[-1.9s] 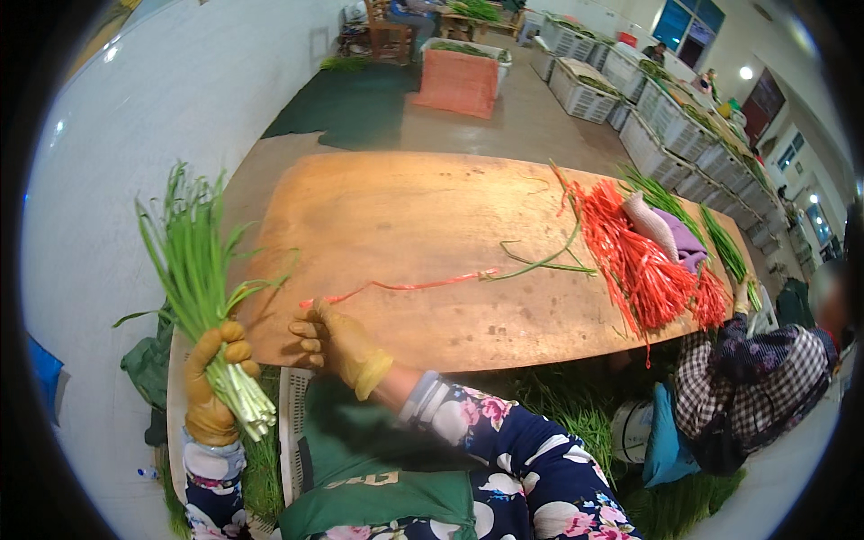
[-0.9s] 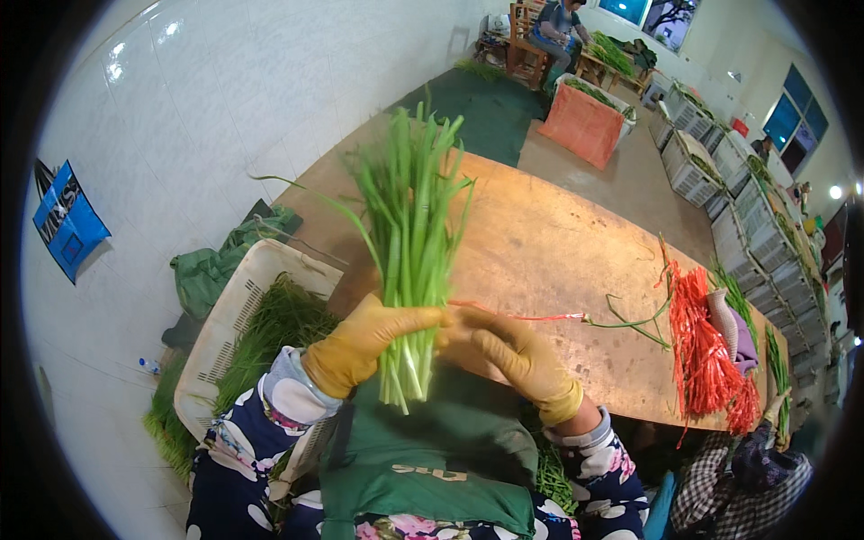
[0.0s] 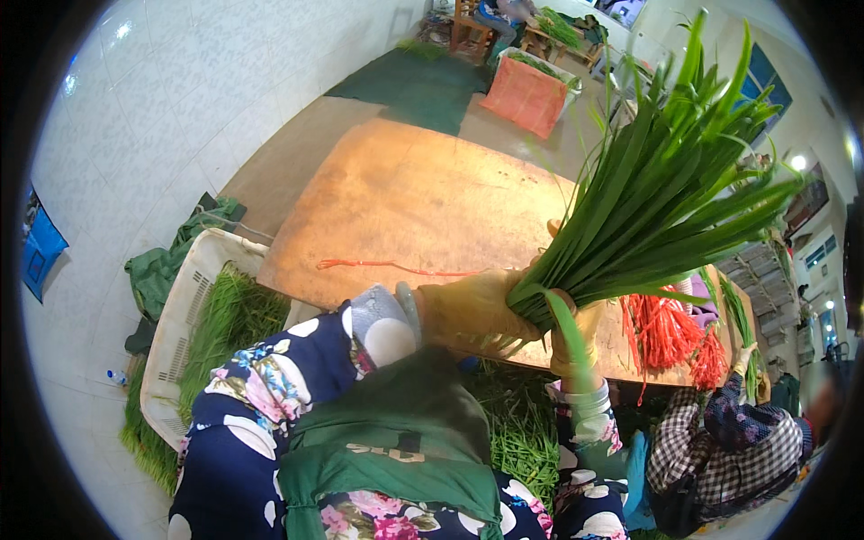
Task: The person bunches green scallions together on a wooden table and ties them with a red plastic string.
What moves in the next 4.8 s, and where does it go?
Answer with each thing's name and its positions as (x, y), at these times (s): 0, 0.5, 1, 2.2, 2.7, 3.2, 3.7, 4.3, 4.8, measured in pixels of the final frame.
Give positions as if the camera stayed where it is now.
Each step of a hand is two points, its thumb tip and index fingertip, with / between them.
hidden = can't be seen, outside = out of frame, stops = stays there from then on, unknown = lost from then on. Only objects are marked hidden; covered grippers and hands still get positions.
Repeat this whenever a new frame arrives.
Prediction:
bunch of green scallions: (621, 229) (608, 216) (400, 231) (397, 221) (420, 218) stops
left hand: (550, 283)/(569, 290) (538, 327)/(547, 319) (400, 217)/(387, 217) (331, 261)/(346, 248) (318, 233)/(333, 218) (443, 283)/(460, 267) (388, 266)/(407, 244) (235, 414)/(213, 390) (237, 391)/(202, 361)
right hand: (539, 287)/(553, 230) (544, 254)/(545, 221) (402, 180)/(398, 184) (379, 292)/(410, 242) (479, 295)/(491, 259) (544, 398)/(547, 402) (554, 378)/(550, 364) (443, 365)/(438, 360) (443, 349)/(439, 343)

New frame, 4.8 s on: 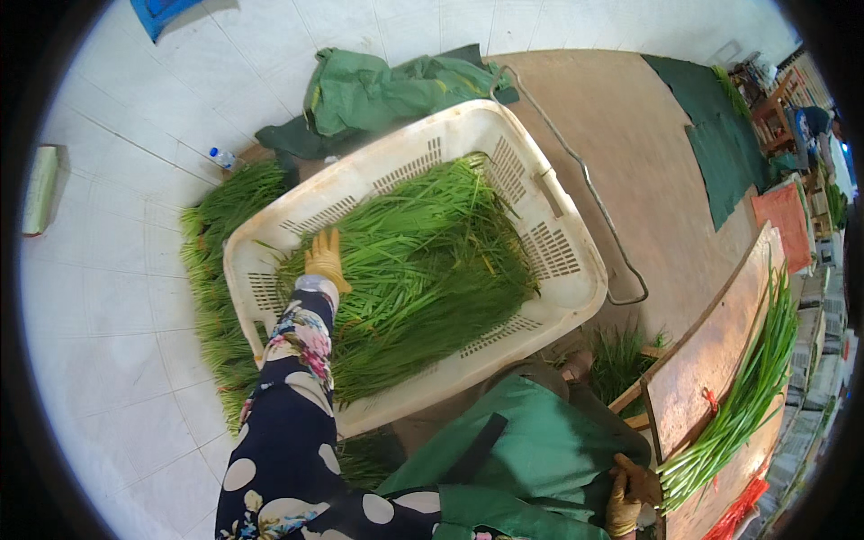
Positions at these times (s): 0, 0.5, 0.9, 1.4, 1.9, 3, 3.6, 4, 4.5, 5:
bunch of green scallions: (385, 250) (398, 235) (387, 294) (356, 305) (596, 429) hidden hidden hidden hidden hidden
left hand: (352, 291)/(332, 227) (355, 270)/(338, 221) (355, 321)/(343, 301) (312, 383)/(345, 373) (474, 537)/(508, 486) unknown
right hand: (621, 472)/(622, 459) (617, 466)/(617, 454) (619, 458)/(616, 452) (503, 444)/(496, 407) outside/(551, 511) unknown

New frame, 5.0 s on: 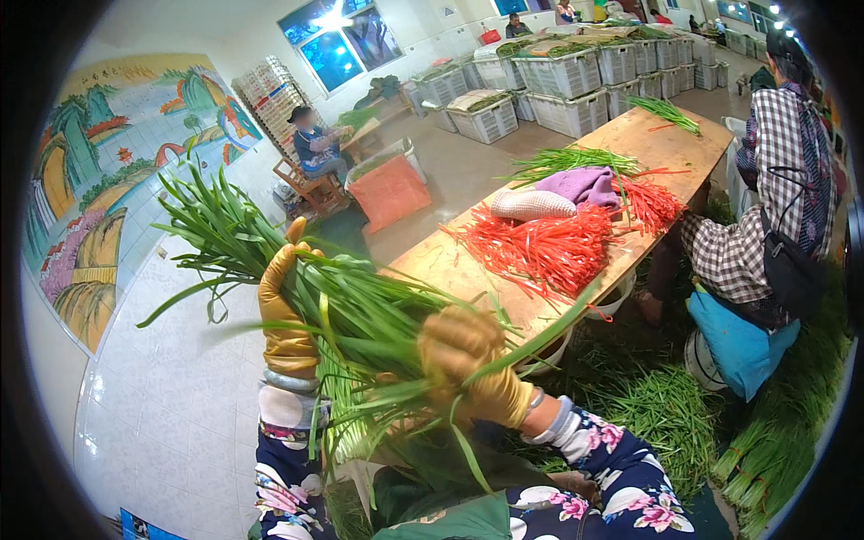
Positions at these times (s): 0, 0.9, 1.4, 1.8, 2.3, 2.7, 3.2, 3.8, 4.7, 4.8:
bunch of green scallions: (331, 294) (316, 347) (319, 378) (316, 426) (333, 441) (341, 451) (383, 455) (393, 457) (374, 409) (377, 404)
left hand: (287, 250)/(299, 225) (245, 307)/(275, 245) (234, 346)/(252, 269) (231, 452)/(201, 407) (227, 453)/(222, 466) (210, 451)/(218, 492) (260, 539)/outside (246, 520)/outside (266, 398)/(251, 345) (270, 388)/(265, 317)
right hand: (430, 391)/(425, 348) (455, 413)/(462, 396) (534, 429)/(520, 411) (520, 425)/(509, 414) (496, 425)/(478, 420) (572, 411)/(552, 415) (469, 453)/(462, 439) (514, 406)/(506, 407) (582, 448)/(597, 443) (585, 445)/(601, 436)

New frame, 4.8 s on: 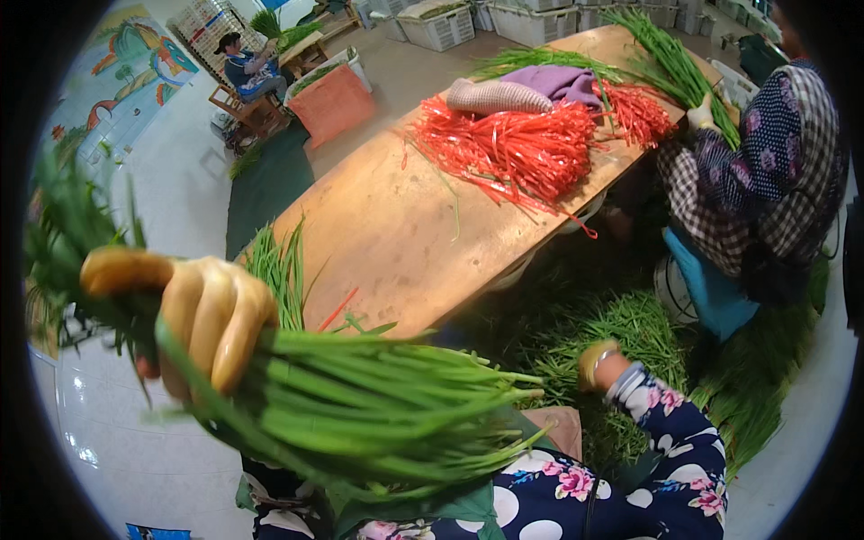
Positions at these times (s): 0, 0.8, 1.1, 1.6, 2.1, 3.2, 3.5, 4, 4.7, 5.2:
bunch of green scallions: (290, 381) (360, 272) (371, 276) (365, 258) (373, 257) (373, 246) (396, 245) (386, 241) (388, 241) (385, 234)
left hand: (139, 377)/(85, 261) (303, 211)/(315, 205) (323, 223)/(324, 215) (325, 214)/(334, 212) (317, 210)/(327, 212) (310, 209)/(321, 211) (328, 215)/(329, 224) (320, 213)/(326, 222) (320, 210)/(321, 219) (328, 196)/(337, 201)
right hand: (564, 377)/(580, 367) (483, 360)/(434, 374) (536, 383)/(536, 406) (455, 343)/(401, 287) (476, 336)/(465, 331) (487, 270)/(482, 268) (533, 300)/(536, 319) (422, 319)/(405, 303) (489, 354)/(478, 324) (438, 288)/(442, 288)

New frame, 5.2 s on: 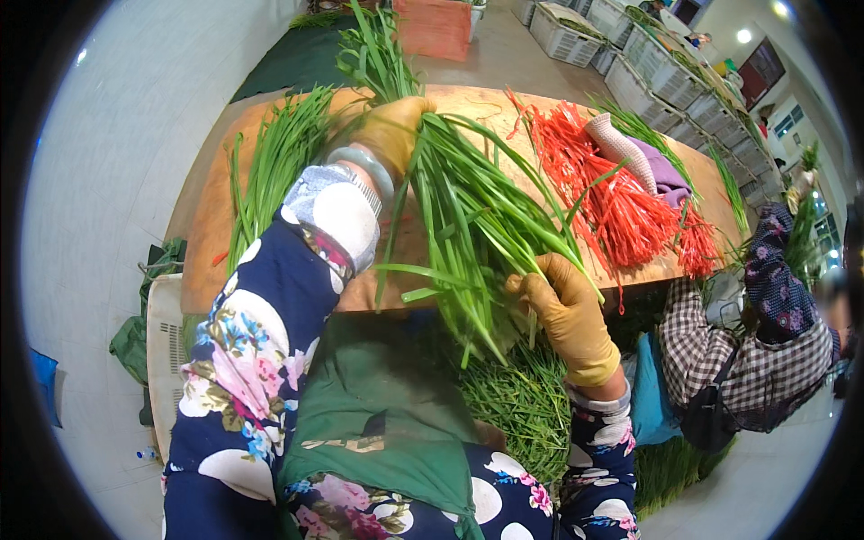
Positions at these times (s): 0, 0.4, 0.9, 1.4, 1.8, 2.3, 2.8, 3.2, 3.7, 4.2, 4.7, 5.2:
bunch of green scallions: (452, 182) (450, 199) (444, 191) (445, 187) (453, 205) (443, 196) (433, 190) (437, 190) (438, 191) (436, 189) (431, 193) (427, 187)
left hand: (427, 108)/(430, 120) (412, 125)/(417, 132) (404, 124)/(407, 127) (402, 119)/(409, 129) (414, 119)/(416, 132) (414, 104)/(416, 123) (400, 103)/(406, 120) (411, 112)/(410, 115) (411, 138)/(410, 116) (419, 102)/(417, 108) (409, 90)/(418, 101) (409, 79)/(417, 95)
right hand: (516, 279)/(513, 280) (488, 329)/(495, 277) (487, 307)/(494, 285) (467, 311)/(465, 274) (506, 387)/(511, 378) (505, 360)/(513, 323) (536, 304)/(535, 282) (522, 297)/(509, 264) (521, 296)/(516, 274) (526, 308)/(525, 308) (525, 355)/(535, 331) (538, 390)/(541, 385)

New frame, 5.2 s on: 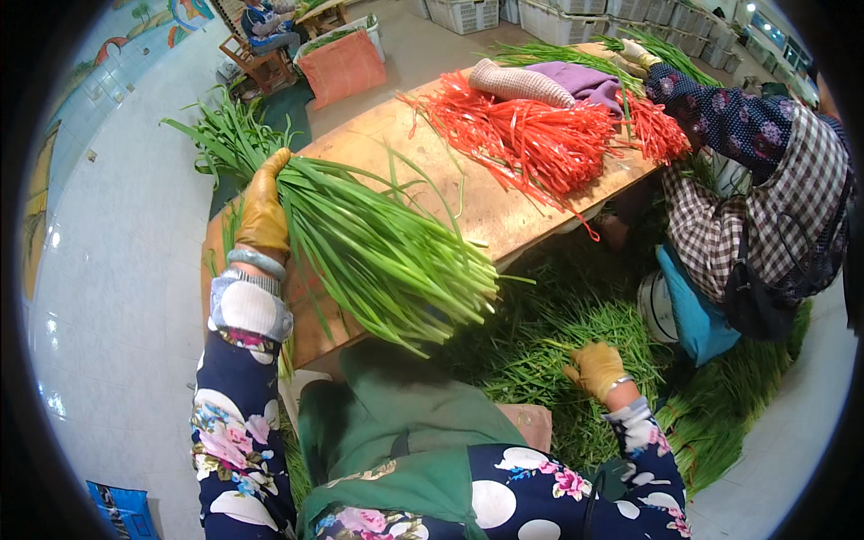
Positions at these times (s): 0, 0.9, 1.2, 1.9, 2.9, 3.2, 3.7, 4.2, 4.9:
bunch of green scallions: (348, 223) (275, 277) (258, 324) (264, 329) (284, 321) (286, 331) (287, 334) (286, 322) (294, 326)
left hand: (282, 149)/(299, 156) (160, 193)/(187, 131) (126, 257)/(150, 237) (122, 276)/(145, 281) (171, 262)/(187, 266) (166, 274)/(181, 286) (159, 288)/(178, 296) (165, 278)/(179, 286) (189, 275)/(191, 234)
right hand: (553, 353)/(556, 347) (494, 348)/(503, 267) (444, 394)/(428, 365) (454, 391)/(448, 323) (430, 338)/(427, 310) (495, 374)/(478, 380) (418, 343)/(399, 333) (552, 353)/(557, 343) (476, 313)/(476, 334)

